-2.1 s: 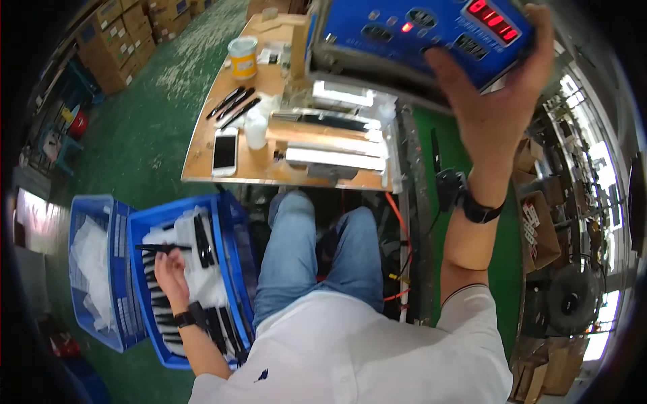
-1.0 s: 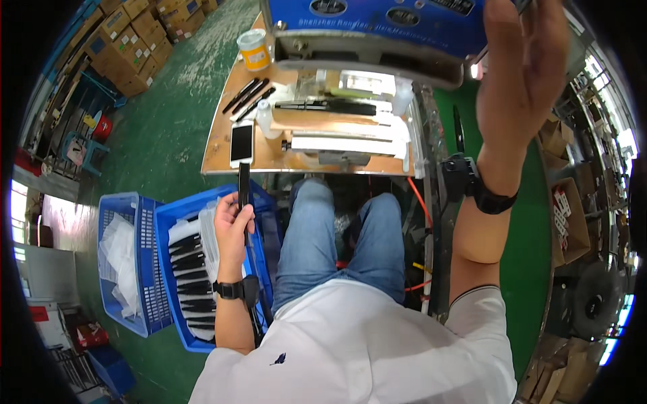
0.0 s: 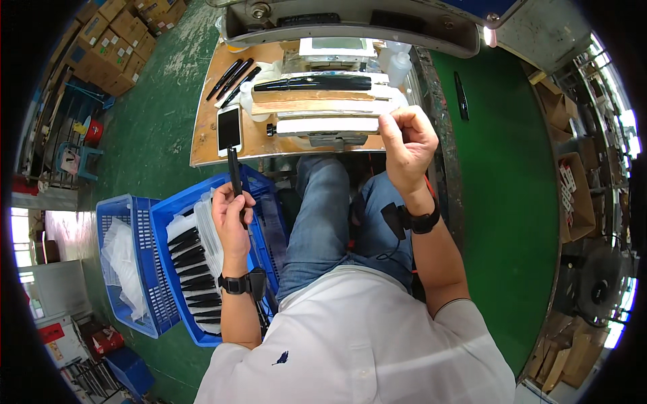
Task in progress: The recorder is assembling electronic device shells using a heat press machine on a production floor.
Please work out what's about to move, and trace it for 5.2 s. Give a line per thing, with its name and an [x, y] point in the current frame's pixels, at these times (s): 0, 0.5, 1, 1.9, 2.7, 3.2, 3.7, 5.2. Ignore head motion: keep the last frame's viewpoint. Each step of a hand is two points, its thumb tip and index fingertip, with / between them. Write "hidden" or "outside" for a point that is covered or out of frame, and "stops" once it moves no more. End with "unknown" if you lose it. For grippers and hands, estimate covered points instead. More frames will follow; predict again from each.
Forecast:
long glossy black plastic shell: [314, 83] [314, 83] [316, 82] [481, 112] [448, 90] hidden hidden hidden
long glossy black plastic shell: [236, 178] [238, 175] [209, 172] [235, 127] [314, 70] [337, 71] [433, 90] [479, 99]
long glossy black plastic shell: hidden hidden hidden hidden [217, 213] [187, 203] [250, 79] [313, 76]
left hand: [241, 196]/[240, 186] [241, 194]/[238, 183] [217, 189]/[209, 175] [241, 138]/[230, 116] [222, 222]/[214, 222] [196, 211]/[178, 196] [244, 106]/[240, 94] [196, 174]/[195, 170]
right hand: [381, 117]/[385, 121] [386, 115]/[391, 121] [369, 95]/[375, 76] [484, 126]/[491, 128] [462, 113]/[457, 99] [368, 86]/[369, 71] [461, 119]/[462, 104] [485, 118]/[492, 116]

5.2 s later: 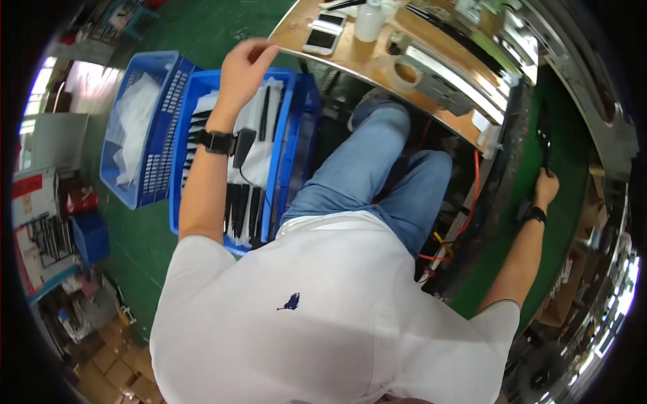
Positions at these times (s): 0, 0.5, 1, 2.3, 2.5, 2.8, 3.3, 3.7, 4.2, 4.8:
long glossy black plastic shell: [546, 149] [550, 147] [558, 143] hidden hidden hidden hidden hidden hidden hidden
long glossy black plastic shell: [447, 30] [447, 30] [452, 38] [524, 134] [546, 166] [544, 192] [530, 179] hidden hidden hidden
long glossy black plastic shell: [264, 113] [262, 104] [241, 93] [412, 6] [450, 32] [459, 41] [460, 34] stops
left hand: [276, 51]/[275, 48] [261, 113]/[255, 115] [228, 93]/[229, 89] [396, 11]/outside [443, 30]/[453, 20] [452, 61]/[460, 34] outside outside [217, 35]/[207, 5] [120, 207]/[86, 139]
right hand: [542, 167]/[548, 170] [564, 133]/[564, 119] [507, 80]/[513, 77] [541, 177]/[554, 166] [551, 207]/[565, 198] [541, 211]/[543, 211] [535, 191]/[546, 193] [524, 137]/[531, 124] [509, 108]/[510, 102] [508, 108]/[509, 104]

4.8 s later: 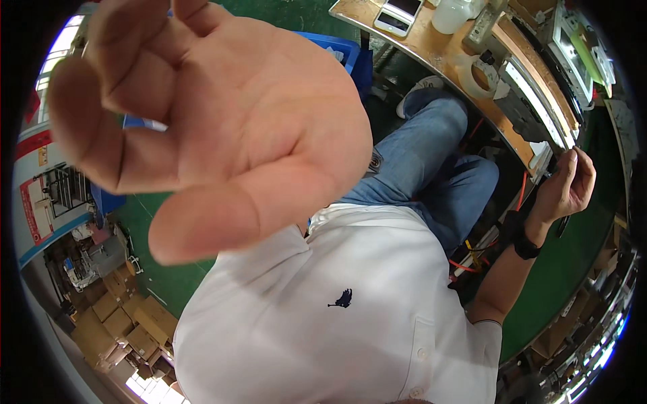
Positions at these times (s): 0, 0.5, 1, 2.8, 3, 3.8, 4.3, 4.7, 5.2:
long glossy black plastic shell: hidden [275, 56] [264, 78] [294, 69] [293, 70] [294, 66] [315, 13] [321, 18] [328, 19]
left hand: [153, 240]/[80, 133] [262, 60]/[267, 50] [256, 81]/[257, 76] [288, 66]/[288, 63] [291, 67]/[290, 62] [289, 64]/[287, 61] [296, 10]/[295, 4] outside [311, 5]/[314, 1]
right hand: [575, 153]/[577, 149] [574, 153]/[576, 148] [580, 151]/[582, 144] [577, 118]/[577, 108] stops

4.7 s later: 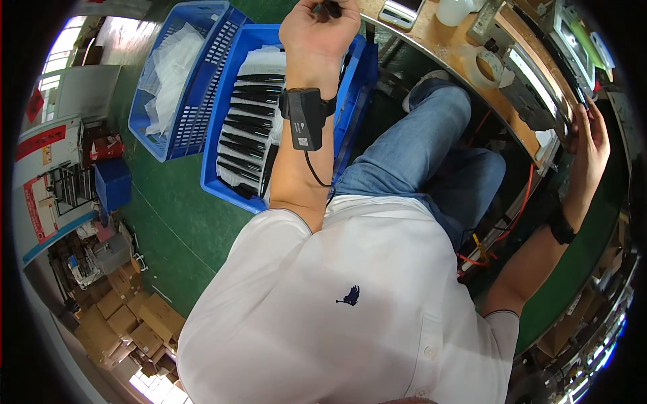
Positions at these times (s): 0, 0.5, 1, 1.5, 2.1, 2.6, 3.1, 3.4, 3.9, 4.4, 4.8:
long glossy black plastic shell: [555, 53] [555, 53] [555, 53] [553, 53] [606, 183] [573, 217] [581, 179] [582, 179] hidden hidden hidden
long glossy black plastic shell: [328, 10] [335, 11] [349, 12] [384, 9] [409, 22] outside [525, 36] [537, 55] [544, 54] [544, 54] [535, 51]
long glossy black plastic shell: [260, 78] [260, 78] [260, 78] [260, 78] [260, 78] hidden hidden hidden [263, 78] [260, 82] [305, 15]
left hand: outside outside outside outside outside [463, 1]/outside [542, 46]/[550, 37] [550, 70]/[559, 52] [253, 63]/[257, 54] [253, 84]/[253, 79] [306, 31]/[300, 14]
right hand: [581, 107]/[581, 99] [581, 106]/[582, 98] [580, 105]/[580, 96] [580, 92]/[584, 82] [596, 226]/[599, 218] [565, 231]/[566, 238] [574, 205]/[581, 201] [577, 210]/[580, 205] [585, 214]/[586, 209] [596, 204]/[599, 193] [579, 116]/[579, 102]

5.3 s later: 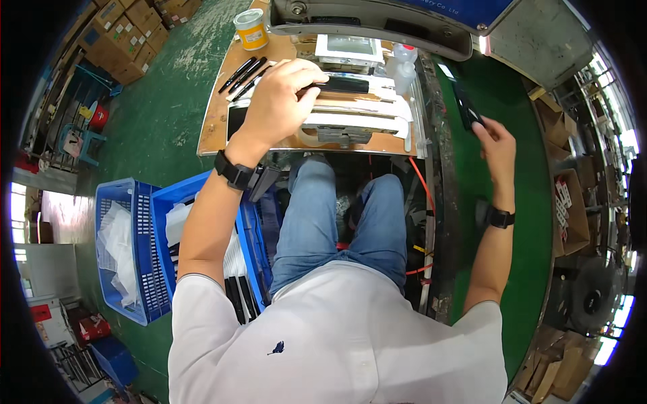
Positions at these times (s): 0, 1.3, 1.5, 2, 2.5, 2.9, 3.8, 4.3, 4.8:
long glossy black plastic shell: [462, 99] [477, 110] hidden hidden hidden hidden hidden hidden hidden
long glossy black plastic shell: [329, 85] [350, 70] [350, 70] [327, 74] [473, 157] [467, 147] [468, 139] stops
long glossy black plastic shell: hidden [191, 242] [189, 245] [182, 249] [199, 142] [341, 83] [333, 80] stops
long glossy black plastic shell: hidden hidden hidden hidden hidden hidden hidden [192, 260] [168, 221]
left hand: [316, 92]/[321, 78] [185, 247]/[182, 240] [184, 248]/[181, 245] [176, 250]/[173, 250] [196, 160]/[193, 145] [325, 91]/[331, 77] [203, 149]/[201, 144] [183, 267]/[182, 262] [167, 232]/[168, 230]
right hand: [477, 128]/[478, 124] [495, 126]/[498, 115] [467, 105]/[465, 92] [374, 88]/[377, 70] [475, 174]/[482, 178] [471, 166]/[482, 167] [488, 162]/[488, 161] [490, 157]/[491, 159] [446, 120]/[445, 107]

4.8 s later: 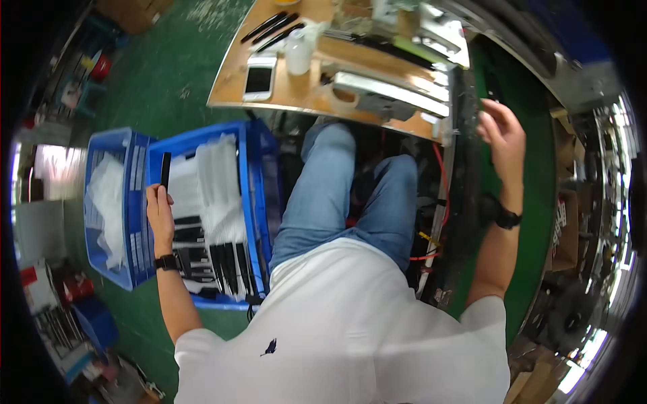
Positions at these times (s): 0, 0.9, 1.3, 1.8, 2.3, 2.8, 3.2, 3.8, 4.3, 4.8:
long glossy black plastic shell: [379, 44] [511, 143] [502, 146] hidden hidden hidden hidden hidden hidden hidden
long glossy black plastic shell: [165, 177] [389, 50] [383, 45] [383, 45] [383, 45] [481, 83] [510, 162] hidden hidden hidden
long glossy black plastic shell: hidden hidden hidden [187, 223] [171, 195] [357, 43] [368, 43] [383, 43] [383, 43] [492, 90]
long glossy black plastic shell: hidden hidden hidden hidden hidden hidden hidden [191, 233] [168, 187] [345, 41]
left hand: [162, 189]/[164, 187] [385, 65]/[387, 42] [188, 148]/[186, 141] [175, 229]/[177, 220] [162, 202]/[161, 197] [335, 53]/[339, 34] [302, 77]/[306, 47] [180, 242]/[177, 230] [168, 202]/[161, 188] [349, 50]/[361, 25]
right hand: [485, 117]/[485, 104] [511, 163]/[515, 164] [501, 163]/[507, 159] [510, 154]/[514, 144] [455, 89]/[455, 71] [493, 115]/[497, 105] [512, 178]/[516, 181] [514, 158]/[521, 150] [464, 97]/[465, 80] [495, 113]/[500, 104]

